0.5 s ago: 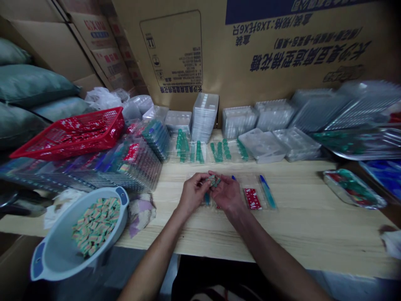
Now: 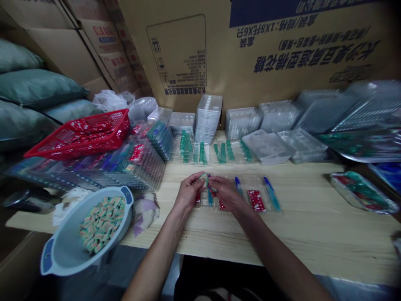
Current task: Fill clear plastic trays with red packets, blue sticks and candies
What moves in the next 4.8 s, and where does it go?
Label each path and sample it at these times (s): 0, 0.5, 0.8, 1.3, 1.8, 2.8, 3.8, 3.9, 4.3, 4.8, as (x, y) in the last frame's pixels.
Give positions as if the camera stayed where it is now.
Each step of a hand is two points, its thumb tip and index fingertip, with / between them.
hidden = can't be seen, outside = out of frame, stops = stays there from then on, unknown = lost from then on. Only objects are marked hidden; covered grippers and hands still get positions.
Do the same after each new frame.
small green and beige candy: (204, 177) (204, 180) (204, 179) (203, 179) (202, 181) (195, 179) stops
handful of green and beige candies: (212, 189) hidden hidden hidden (211, 182) (220, 188) (227, 192) (227, 192) (227, 192) (227, 187)
left hand: (208, 181)/(204, 173) (205, 182)/(202, 177) (209, 182)/(205, 175) (206, 183)/(204, 173) (203, 181)/(201, 178) (192, 176)/(194, 176) (204, 200)/(208, 196) (208, 204)/(212, 203) (212, 206)/(212, 200) (209, 207)/(213, 206)
right hand: (207, 183)/(208, 183) (208, 181)/(211, 186) (208, 182)/(209, 187) (207, 180)/(209, 187) (211, 178)/(211, 181) (216, 182)/(219, 184) (224, 185)/(226, 186) (223, 185)/(226, 186) (223, 186)/(225, 186) (224, 182)/(227, 184)

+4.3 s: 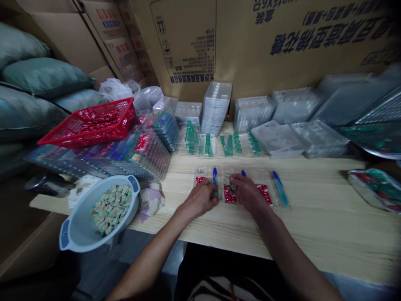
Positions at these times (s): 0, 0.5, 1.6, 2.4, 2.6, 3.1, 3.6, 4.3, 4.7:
handful of green and beige candies: (232, 185) (233, 180) (248, 172) (240, 170) hidden hidden hidden hidden hidden
left hand: (216, 198)/(217, 192) (213, 198)/(217, 197) (203, 163)/(204, 165) (235, 165)/(225, 162) (236, 165)/(230, 164) (233, 159)/(227, 161) (237, 167)/(236, 162) (236, 165)/(232, 161) (235, 163)/(229, 159)
right hand: (228, 178)/(231, 179) (230, 175)/(233, 176) (245, 166)/(246, 169) (237, 168)/(235, 161) (234, 170)/(235, 168) (239, 166)/(243, 171) (236, 170)/(241, 175) (237, 166)/(240, 172) (241, 164)/(242, 168)

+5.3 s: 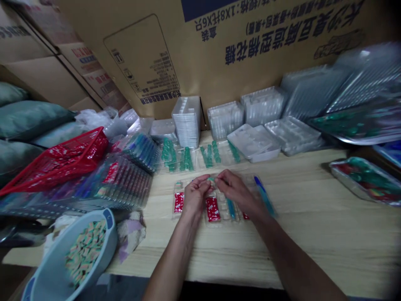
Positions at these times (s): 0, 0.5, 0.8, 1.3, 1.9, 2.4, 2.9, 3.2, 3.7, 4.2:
small green and beige candy: (212, 179) (201, 179) (205, 179) (208, 187) hidden hidden hidden hidden hidden hidden
small green and beige candy: hidden (227, 177) (236, 172) (236, 173) (228, 178) (219, 178) (216, 172) (215, 174) (210, 171) hidden
left hand: (213, 182)/(209, 176) (203, 185)/(202, 177) (205, 181)/(206, 178) (205, 187)/(210, 190) (229, 183)/(233, 175) (221, 178)/(219, 172) (219, 176)/(217, 166) (216, 177)/(215, 168) (215, 173)/(211, 167) (236, 181)/(244, 179)
right hand: (217, 180)/(220, 181) (228, 185)/(222, 168) (233, 177)/(230, 165) (234, 178)/(230, 167) (238, 161)/(224, 163) (234, 164)/(222, 166) (226, 169)/(219, 164) (220, 179)/(218, 172) (255, 160)/(254, 154) (250, 171)/(243, 168)

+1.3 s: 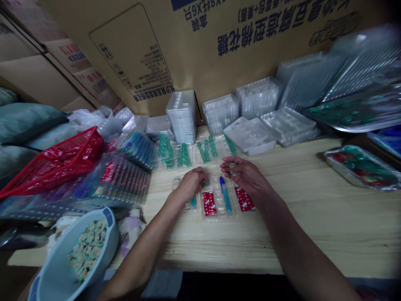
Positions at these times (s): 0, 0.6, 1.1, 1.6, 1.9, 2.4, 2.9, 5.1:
small green and beige candy: (232, 166) (224, 172) (215, 173) (212, 167) (211, 169) (206, 166) hidden (238, 180)
left hand: (202, 182)/(208, 184) (225, 176)/(229, 169) (217, 172)/(215, 167) (215, 170)/(212, 161) (212, 171)/(211, 163) (211, 168)/(207, 162) (232, 175)/(240, 172) (97, 229)/(103, 230)
right hand: (230, 172)/(226, 161) (233, 155)/(220, 157) (230, 158)/(217, 160) (222, 163)/(215, 159) (217, 173)/(214, 166) (250, 153)/(249, 146) (246, 164)/(239, 161) unknown

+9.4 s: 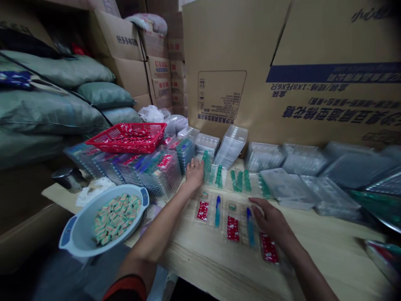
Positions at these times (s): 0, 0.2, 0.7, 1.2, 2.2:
left hand: (197, 173)/(202, 162) (198, 172)/(202, 165) (199, 174)/(209, 164) (197, 169)/(204, 155) (203, 228)/(205, 214)
right hand: (255, 206)/(249, 200) (261, 216)/(255, 210) (259, 219)/(250, 212) (230, 236)/(221, 217) (229, 238)/(224, 232)

